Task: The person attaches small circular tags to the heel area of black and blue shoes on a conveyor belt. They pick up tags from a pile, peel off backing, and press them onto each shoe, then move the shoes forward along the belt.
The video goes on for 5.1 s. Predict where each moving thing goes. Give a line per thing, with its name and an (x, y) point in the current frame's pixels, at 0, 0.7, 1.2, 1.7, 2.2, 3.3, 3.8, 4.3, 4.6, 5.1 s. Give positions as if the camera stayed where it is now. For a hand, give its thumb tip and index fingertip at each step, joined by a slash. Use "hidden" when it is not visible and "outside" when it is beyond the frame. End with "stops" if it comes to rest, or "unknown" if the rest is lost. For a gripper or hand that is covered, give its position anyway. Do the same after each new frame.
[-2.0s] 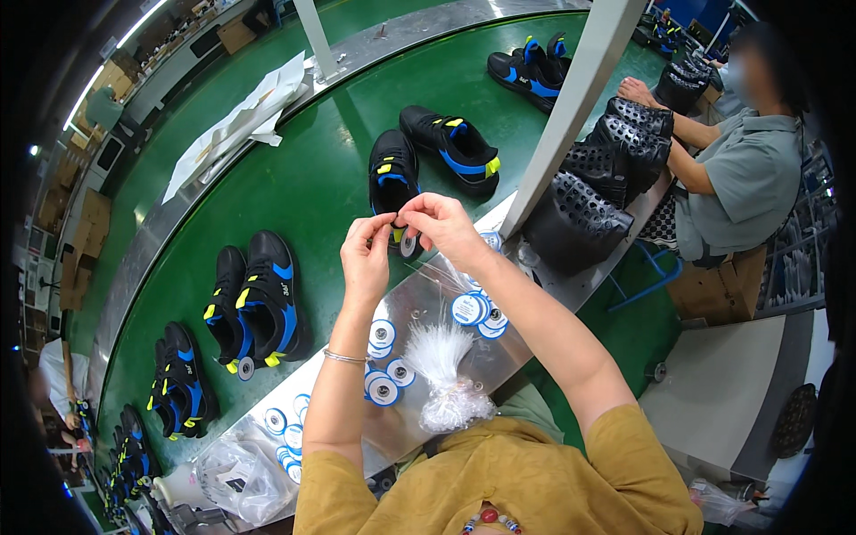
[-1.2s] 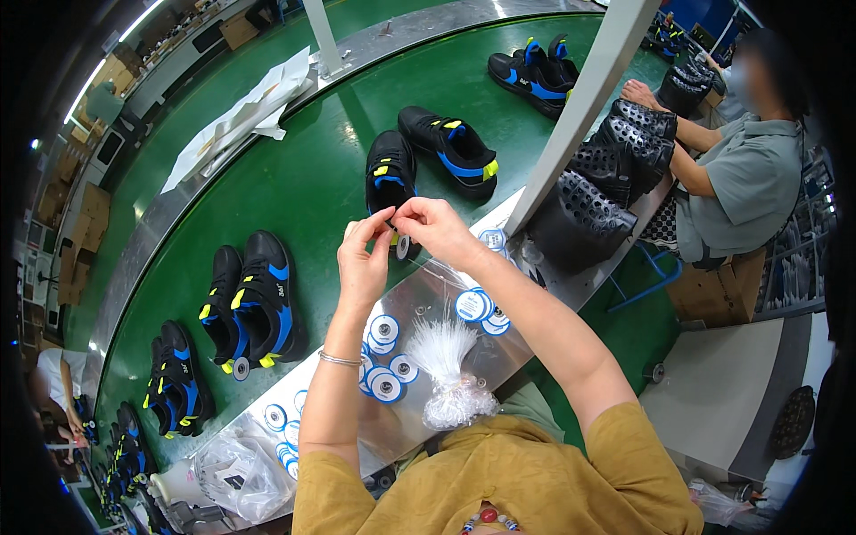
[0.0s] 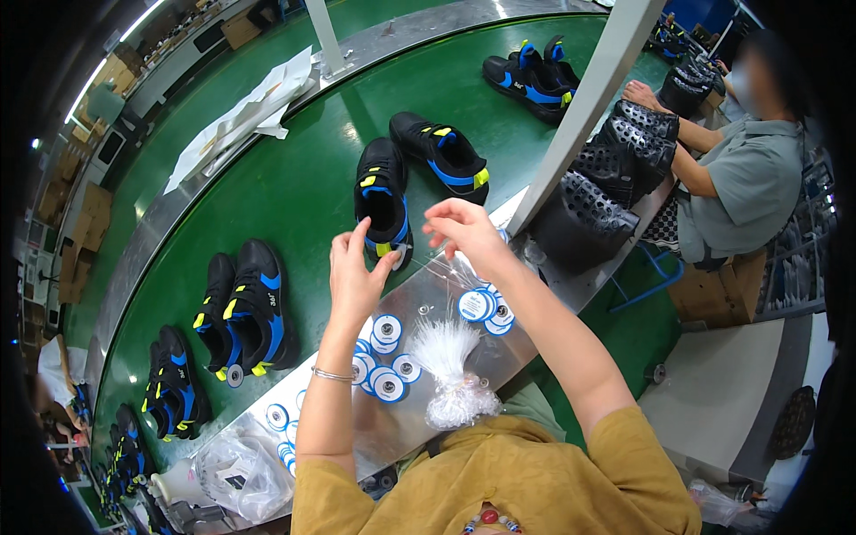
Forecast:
black and blue shoe: (381, 194) (370, 214) stops
clear plastic loop fastener: hidden hidden (462, 301) (462, 281) (502, 215) (438, 315) (456, 288) (453, 294) (458, 298) (442, 315)
left hand: (390, 250)/(368, 219) (389, 273)/(382, 256) (474, 347)/(466, 332) (489, 352)/(471, 319) (491, 356)/(474, 326) (457, 335)/(457, 334) (413, 326)/(406, 320) (404, 322)/(398, 311) (415, 320)/(399, 305) (391, 325)/(386, 318)
right hand: (430, 218)/(428, 217) (446, 313)/(454, 309) (463, 300)/(463, 297) (462, 279)/(460, 277) (502, 208)/(501, 208) (449, 298)/(444, 298) (464, 282)/(462, 288) (459, 292)/(458, 296) (463, 295)/(463, 299) (449, 311)/(447, 315)

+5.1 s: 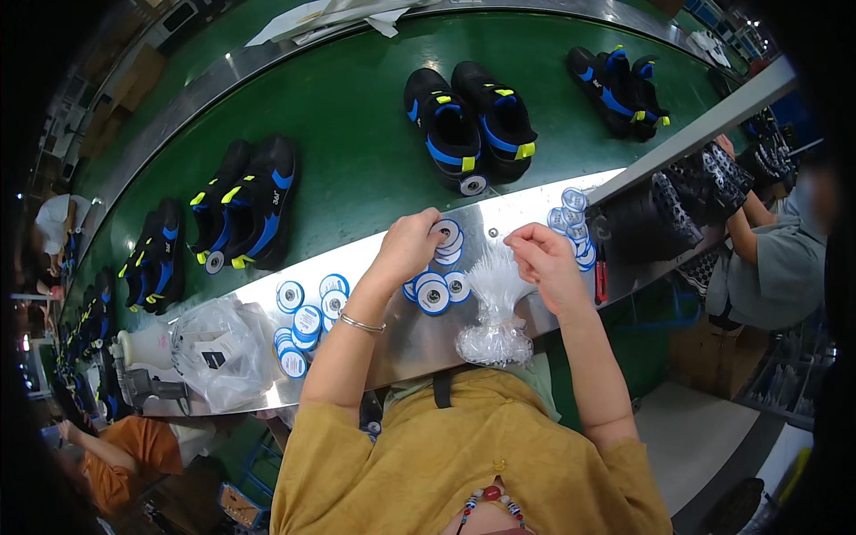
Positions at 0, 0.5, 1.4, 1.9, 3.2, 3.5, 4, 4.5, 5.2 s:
black and blue shoe: (607, 92) (607, 92) (607, 92) (607, 92) (607, 92) (607, 92) (607, 92) (607, 92) (590, 82)
round blue and white tag: (445, 233) (445, 242) (465, 228) (470, 227) (487, 249) (493, 249) (505, 234) (537, 216) hidden
clear plastic loop fastener: (503, 241) (470, 243) (472, 226) (476, 224) (489, 231) (491, 236) (496, 232) (511, 220) (559, 238)
left hand: (440, 235)/(437, 228) (442, 243)/(440, 239) (463, 232)/(462, 230) (467, 233)/(466, 227) (482, 232)/(477, 236) (482, 233)/(474, 237) (485, 229)/(476, 234) (488, 212)/(485, 212) (605, 134)/(598, 100)
right hand: (512, 239)/(508, 242) (472, 249)/(473, 250) (476, 229)/(483, 234) (479, 231)/(485, 236) (493, 237)/(490, 233) (493, 245)/(493, 245) (502, 243)/(504, 244) (528, 233)/(530, 232) (563, 247)/(563, 244)

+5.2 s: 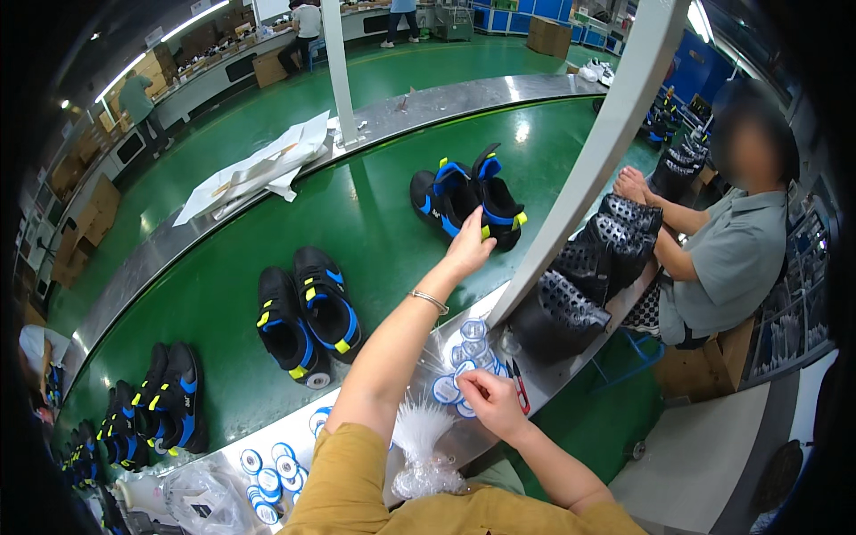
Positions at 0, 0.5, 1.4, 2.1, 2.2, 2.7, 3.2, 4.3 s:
black and blue shoe: (447, 205) (435, 254) (430, 258) (425, 261) (420, 261) (419, 258) (413, 266) (402, 267)
round blue and white tag: hidden hidden hidden hidden hidden (433, 334) (420, 336) (401, 347)
clear plastic loop fastener: (455, 377) (446, 339) (430, 309) (412, 312) (409, 317) (419, 293) (409, 299) (394, 308)
left hand: (493, 241)/(478, 206) (443, 290)/(433, 278) (427, 300)/(427, 299) (408, 307)/(411, 307) (400, 309)/(403, 310) (419, 296)/(419, 299) (402, 297)/(402, 301) (393, 314)/(395, 290)
right hand: (460, 385)/(461, 381) (451, 343)/(453, 342) (439, 309)/(443, 311) (424, 312)/(430, 311) (421, 312)/(428, 305) (425, 286)/(423, 285) (414, 296)/(414, 298) (394, 313)/(402, 311)

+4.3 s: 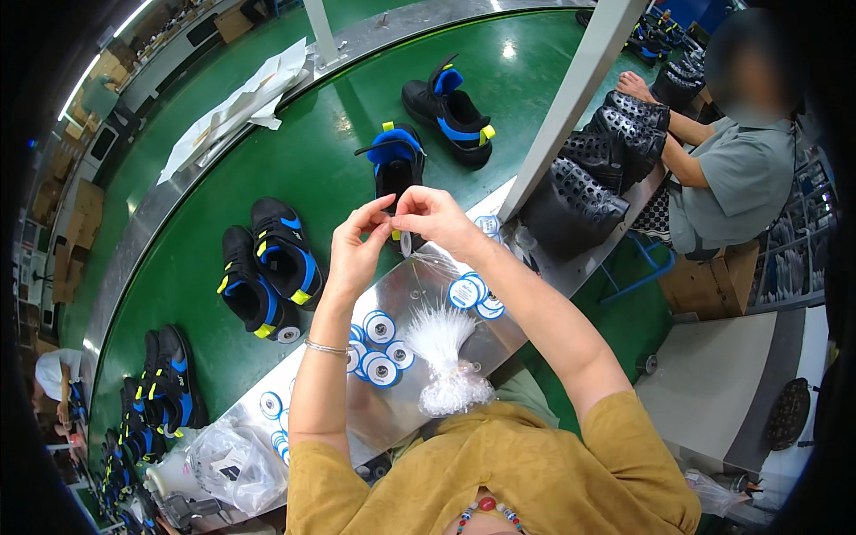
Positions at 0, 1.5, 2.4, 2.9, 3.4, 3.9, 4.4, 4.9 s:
black and blue shoe: (397, 169) (378, 201) (361, 199) (379, 195) (381, 190) (386, 196) (382, 198) (377, 200)
round blue and white tag: (405, 243) (317, 264) stops
left hand: (392, 224)/(392, 198) (371, 164)/(377, 149) (365, 210)/(350, 201) (371, 206)/(358, 187) (378, 221)/(362, 185) (387, 231)/(372, 192) (389, 238)/(360, 199) (384, 242)/(372, 203)
right hand: (393, 221)/(402, 218) (381, 160)/(390, 155) (350, 197)/(342, 184) (386, 211)/(381, 201) (409, 180)/(408, 172) (418, 195)/(410, 184) (412, 218)/(400, 198) (407, 224)/(395, 205)

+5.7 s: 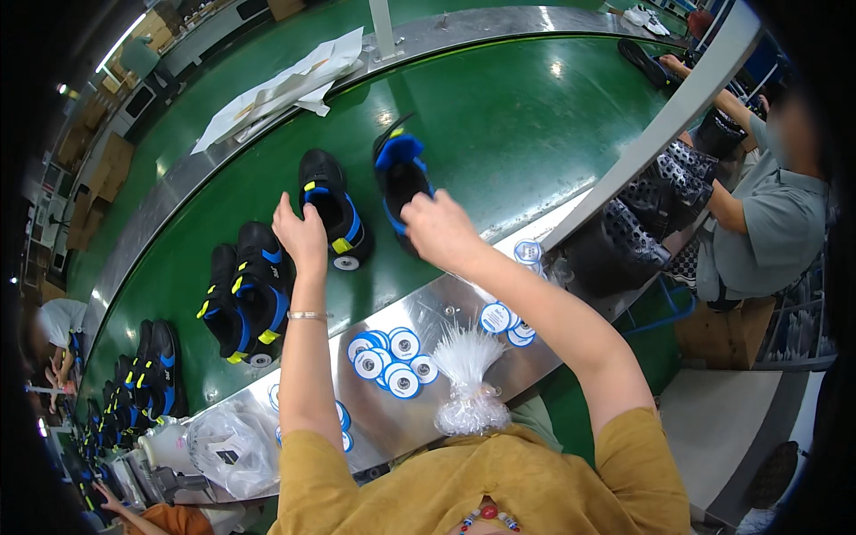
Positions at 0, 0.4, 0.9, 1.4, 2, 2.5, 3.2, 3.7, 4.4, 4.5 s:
black and blue shoe: (404, 182) (383, 208) (360, 226) (363, 254) (366, 248) (347, 257) (332, 253) stops
left hand: (301, 204)/(284, 195) (365, 206)/(346, 183) (361, 214)/(353, 190) (380, 216)/(366, 184) (392, 229)/(388, 222) (378, 226)/(367, 211) (362, 249)/(358, 236) (326, 277)/(323, 259) (312, 279)/(309, 265) (312, 278)/(308, 265)
right hand: (410, 230)/(413, 224) (397, 205)/(407, 172) (404, 202)/(391, 187) (411, 195)/(397, 193) (404, 202)/(388, 200) (398, 228)/(371, 213) (392, 195)/(388, 194) (373, 236)/(372, 231) (358, 266)/(369, 269) (357, 268)/(369, 271)

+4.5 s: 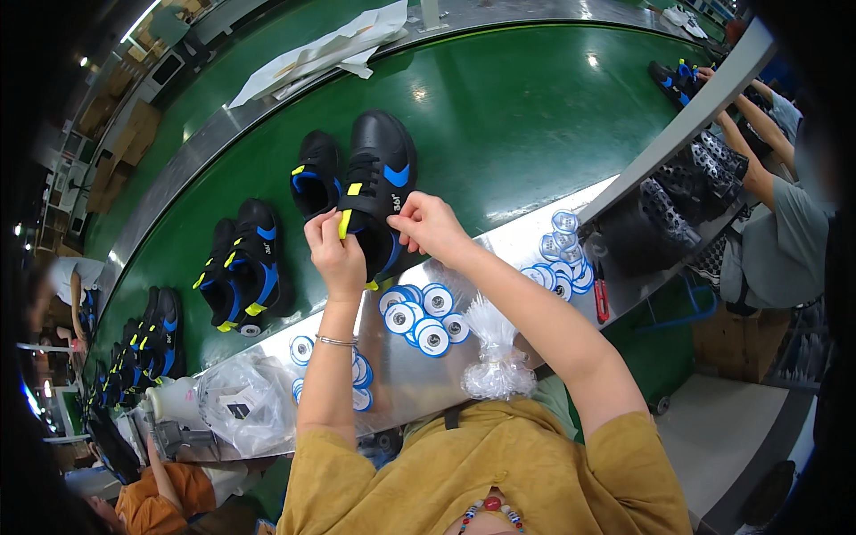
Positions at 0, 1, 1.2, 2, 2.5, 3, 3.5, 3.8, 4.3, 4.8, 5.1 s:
black and blue shoe: (377, 191) (409, 222) stops
clear plastic loop fastener: hidden hidden hidden hidden (494, 254) (512, 247) (534, 230) (568, 208) (508, 302) (496, 302) (493, 302)
left hand: (343, 228)/(341, 214) (462, 280)/(464, 262) (517, 337)/(522, 314) (510, 331)/(509, 307) (513, 334)/(516, 306) (520, 337)/(519, 306) (522, 336)/(520, 306) (522, 334)/(520, 306) (512, 314)/(506, 318) (502, 312)/(498, 319) (494, 311)/(491, 317)
right hand: (391, 220)/(403, 225) (537, 279)/(532, 266) (540, 287)/(531, 275) (523, 285)/(524, 274) (499, 269)/(497, 254) (514, 247)/(514, 244) (537, 228)/(534, 225) (570, 210)/(568, 205) (511, 294)/(510, 292) (500, 298)/(499, 294) (498, 296)/(496, 293)

